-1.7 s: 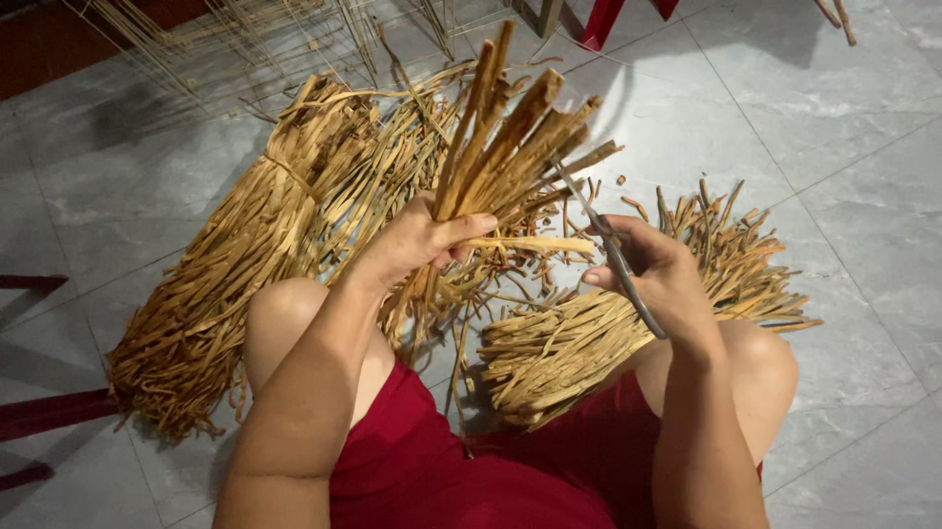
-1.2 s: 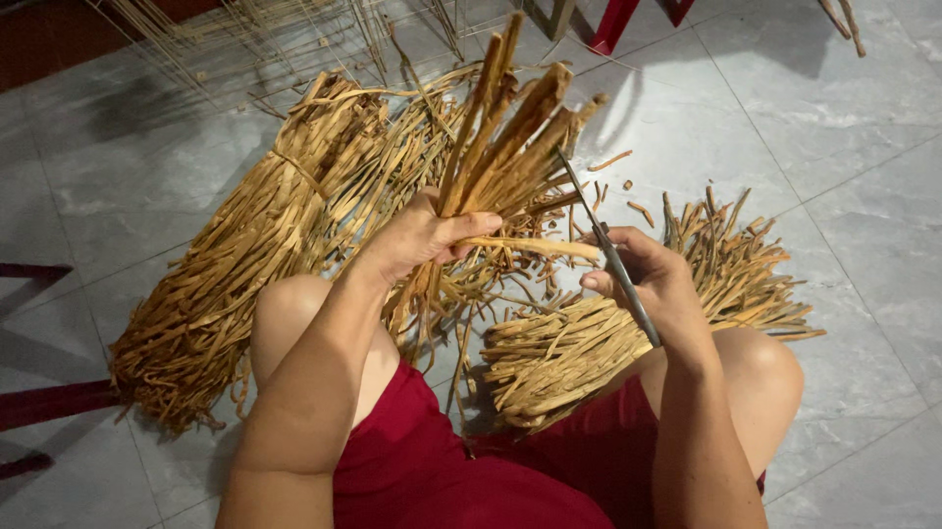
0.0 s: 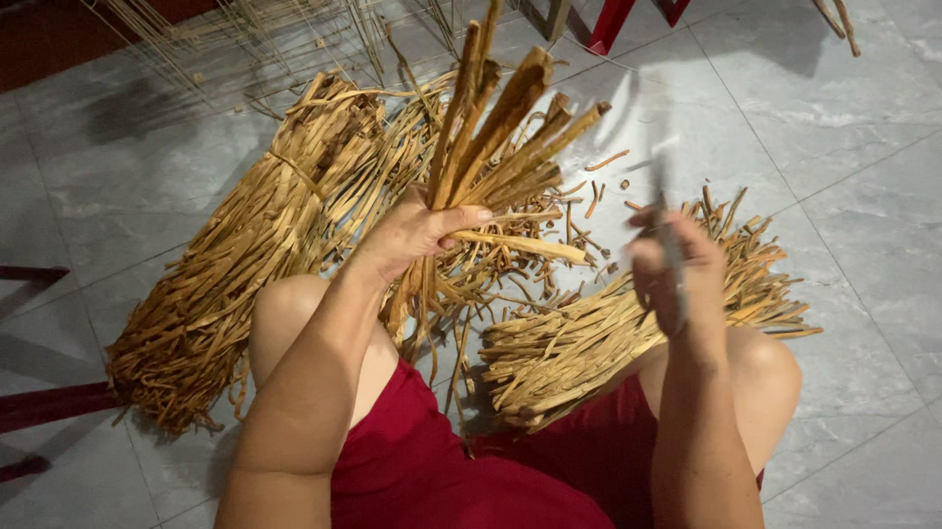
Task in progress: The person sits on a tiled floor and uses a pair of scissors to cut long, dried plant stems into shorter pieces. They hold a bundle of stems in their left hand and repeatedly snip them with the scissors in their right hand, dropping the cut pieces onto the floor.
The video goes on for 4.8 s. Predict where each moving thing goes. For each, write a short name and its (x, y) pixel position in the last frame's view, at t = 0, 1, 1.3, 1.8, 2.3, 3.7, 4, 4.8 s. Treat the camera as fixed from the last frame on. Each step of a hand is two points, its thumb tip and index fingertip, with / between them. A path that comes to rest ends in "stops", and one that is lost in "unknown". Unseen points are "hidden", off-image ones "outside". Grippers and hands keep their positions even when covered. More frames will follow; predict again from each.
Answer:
metal scissors: (664, 209) (675, 197) (718, 191) (655, 183) (662, 179) (618, 235) (618, 235) (602, 252)
handful of dried plant stems: (450, 209) (520, 247) (523, 258) (528, 254) (553, 261) (485, 225) (473, 222) (483, 227)
left hand: (486, 212)/(467, 222) (550, 246)/(555, 251) (552, 263)/(555, 269) (552, 265)/(554, 271) (561, 289)/(557, 310) (513, 208)/(501, 239) (506, 207)/(495, 233) (515, 221)/(500, 218)
right hand: (626, 249)/(632, 228) (610, 219)/(647, 187) (647, 213)/(684, 178) (607, 237)/(611, 210) (597, 230)/(620, 184) (592, 277)/(615, 218) (592, 271)/(610, 224) (574, 286)/(589, 236)

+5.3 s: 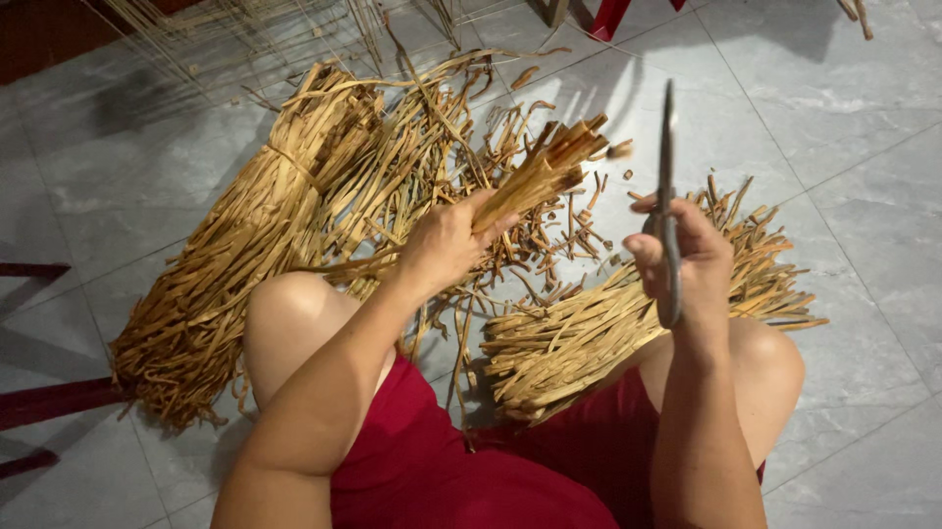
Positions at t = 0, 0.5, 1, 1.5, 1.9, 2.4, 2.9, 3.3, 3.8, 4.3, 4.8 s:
metal scissors: (667, 206) (673, 207) (620, 246) (666, 210) (656, 236) (643, 261) (670, 248) (682, 184) (633, 176) (636, 161) (778, 184)
handful of dried plant stems: (483, 217) (484, 219) (468, 197) (480, 215) (483, 243) (480, 245) (478, 245) (484, 242) (499, 245) (555, 239) (614, 213)
left hand: (511, 218)/(497, 204) (500, 230)/(491, 201) (461, 199)/(464, 155) (492, 218)/(493, 188) (521, 267)/(514, 255) (517, 271)/(522, 238) (512, 266)/(511, 258) (515, 257)/(516, 254) (541, 259)/(533, 262) (544, 263)/(543, 238) (551, 237)/(594, 274)
right hand: (623, 238)/(634, 209) (625, 246)/(641, 203) (591, 279)/(609, 237) (625, 235)/(633, 211) (618, 256)/(626, 211) (608, 269)/(626, 220) (631, 257)/(646, 205) (636, 228)/(651, 187) (585, 236)/(615, 177) (586, 209)/(607, 187) (663, 203)/(747, 165)

